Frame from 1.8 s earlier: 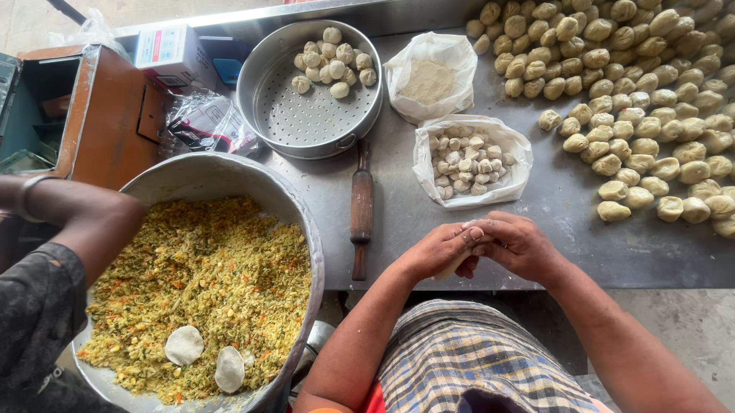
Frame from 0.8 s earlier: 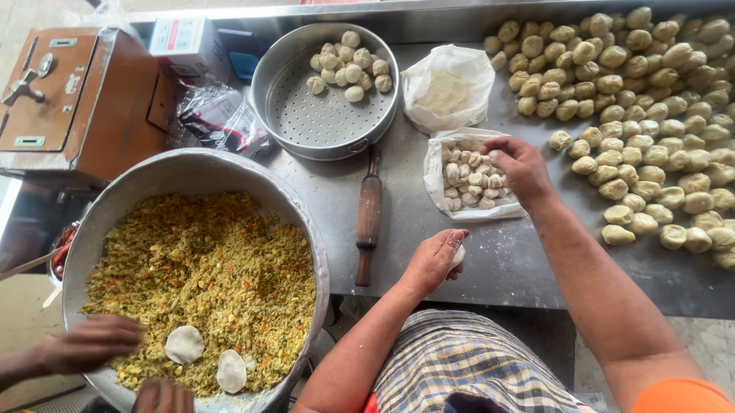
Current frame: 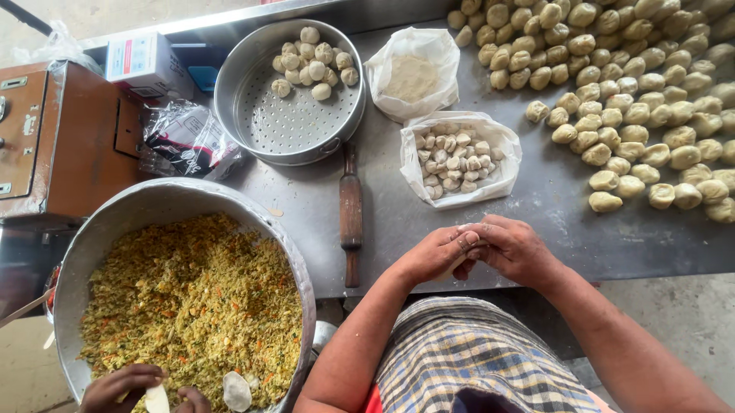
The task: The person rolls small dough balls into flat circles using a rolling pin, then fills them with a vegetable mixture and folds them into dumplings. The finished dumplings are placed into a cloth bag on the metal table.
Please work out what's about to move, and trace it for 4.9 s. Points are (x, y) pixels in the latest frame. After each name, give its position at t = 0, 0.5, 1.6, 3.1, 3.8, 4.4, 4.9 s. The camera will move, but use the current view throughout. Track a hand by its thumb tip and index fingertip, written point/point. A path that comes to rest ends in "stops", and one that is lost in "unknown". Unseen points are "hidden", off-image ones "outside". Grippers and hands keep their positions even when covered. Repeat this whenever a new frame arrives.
lump of white dough: (463, 257) (467, 243) (467, 253) (444, 246) (457, 263) (457, 242) (465, 245)
left hand: (475, 235)/(478, 255) (466, 229)/(477, 231) (469, 232)/(476, 251) (446, 224)/(451, 225) (470, 236)/(474, 258) (460, 225)/(460, 209) (468, 233)/(475, 248)
right hand: (471, 253)/(464, 230) (510, 208)/(505, 201) (474, 246)/(475, 236) (459, 154)/(455, 153) (465, 258)/(459, 235) (510, 225)/(497, 205) (466, 251)/(464, 233)

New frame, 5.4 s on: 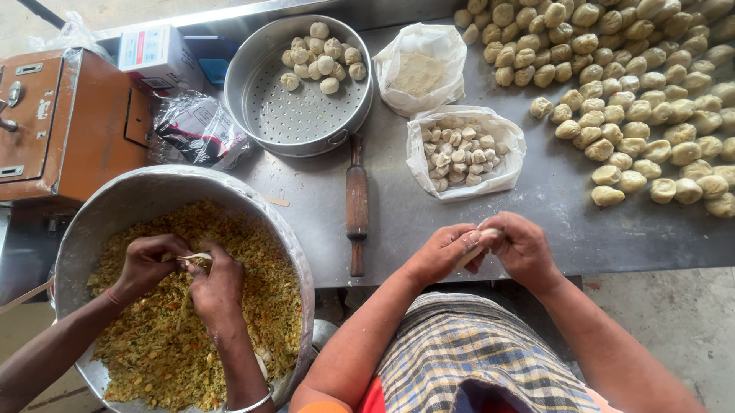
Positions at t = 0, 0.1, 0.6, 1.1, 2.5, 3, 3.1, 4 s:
lump of white dough: (473, 247) (476, 240) (464, 237) (469, 251) (437, 239) (434, 240) (435, 239) (435, 247)
left hand: (478, 234)/(486, 247) (483, 237)/(488, 251) (459, 216)/(461, 196) (475, 233)/(482, 251) (438, 222)/(444, 228) stops
right hand: (485, 238)/(483, 230) (491, 218)/(485, 217) (473, 253)/(468, 222) (473, 254)/(471, 233) (452, 138)/(460, 122) (474, 153)/(472, 140) (474, 147)/(476, 140) (469, 149)/(459, 127)

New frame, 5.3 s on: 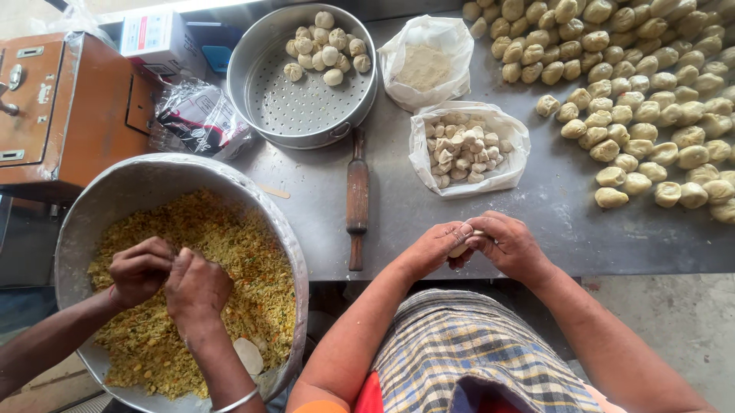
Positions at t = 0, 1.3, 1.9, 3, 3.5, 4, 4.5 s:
lump of white dough: (462, 244) (464, 234) (457, 224) (476, 237) hidden hidden hidden
left hand: (468, 226)/(470, 247) (465, 220)/(470, 237) (451, 205)/(460, 193) (475, 230)/(480, 242) (448, 175)/(458, 181) (465, 125)/(468, 120) (470, 123)/(479, 110)
right hand: (468, 242)/(468, 227) (466, 237)/(467, 225) (478, 237)/(474, 208) (490, 202)/(487, 199) (517, 166)/(501, 163) (504, 134)/(490, 115) (489, 119)/(485, 107)

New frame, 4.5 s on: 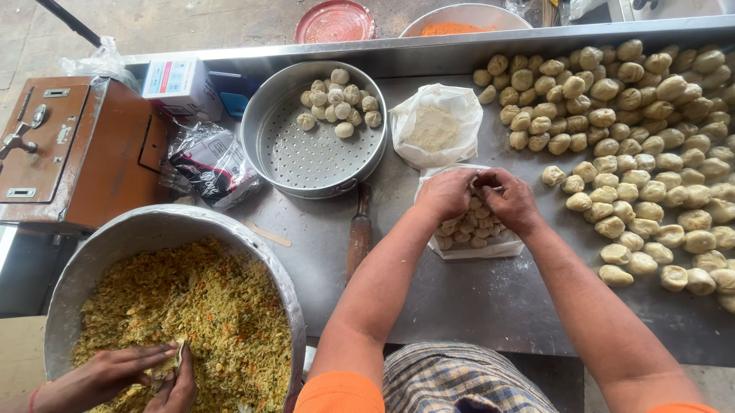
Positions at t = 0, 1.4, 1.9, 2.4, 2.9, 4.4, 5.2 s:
left hand: (466, 192)/(476, 179) (411, 283)/(404, 289) (407, 289)/(398, 298) (403, 287)/(395, 293) (405, 290)/(396, 297) (399, 206)/(400, 202) (418, 222)/(401, 211)
right hand: (485, 190)/(481, 178) (453, 148)/(452, 139) (426, 146)/(423, 137) (475, 186)/(469, 178) (486, 196)/(481, 190) (431, 208)/(425, 198) (460, 224)/(458, 214)

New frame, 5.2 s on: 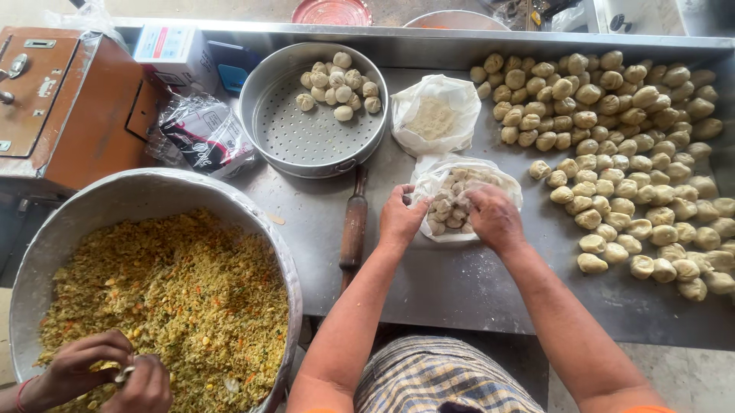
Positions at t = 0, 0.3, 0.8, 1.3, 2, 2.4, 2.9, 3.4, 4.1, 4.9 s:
white bag of small dough pieces: (464, 198) (467, 199) (459, 199) (460, 200) (455, 201) (457, 200) (458, 204) (450, 181) (485, 203) (500, 193)
left hand: (430, 200)/(411, 190) (444, 205)/(421, 188) (423, 198)/(422, 190) (425, 199)/(424, 197) (426, 199)/(426, 195) (427, 198)/(426, 196) (423, 189)/(409, 175) (401, 174)/(401, 172) (442, 186)/(441, 184) (483, 187)/(485, 180)
right hand: (469, 204)/(466, 195) (475, 228)/(473, 204) (471, 198)/(471, 182) (479, 187)/(477, 182) (476, 190)/(471, 186) (480, 199)/(465, 186) (508, 194)/(523, 187) (500, 174)/(495, 169) (539, 201)/(536, 200) (544, 201)/(546, 200)

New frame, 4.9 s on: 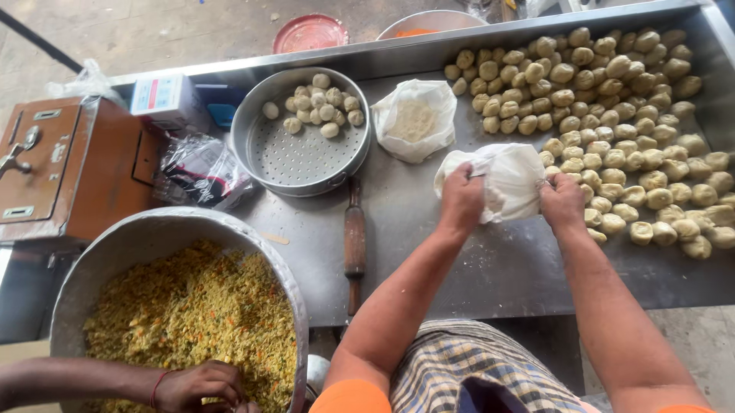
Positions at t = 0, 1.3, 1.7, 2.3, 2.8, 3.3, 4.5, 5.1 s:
white bag of small dough pieces: (496, 182) (469, 191) (454, 192) (456, 192) (455, 183) (452, 187) (453, 188) (440, 193)
left hand: (472, 178)/(474, 172) (418, 192)/(420, 186) (399, 177)/(403, 173) (410, 180)/(410, 185) (401, 177)/(404, 174) (405, 186)/(378, 179) (415, 193)/(403, 175) (414, 256)/(409, 242)
right hand: (540, 183)/(543, 182) (517, 174)/(512, 175) (514, 186)/(511, 189) (503, 182)/(498, 182) (514, 169)/(508, 171) (516, 175)/(524, 164) (490, 192)/(488, 181) (466, 215)/(471, 201)

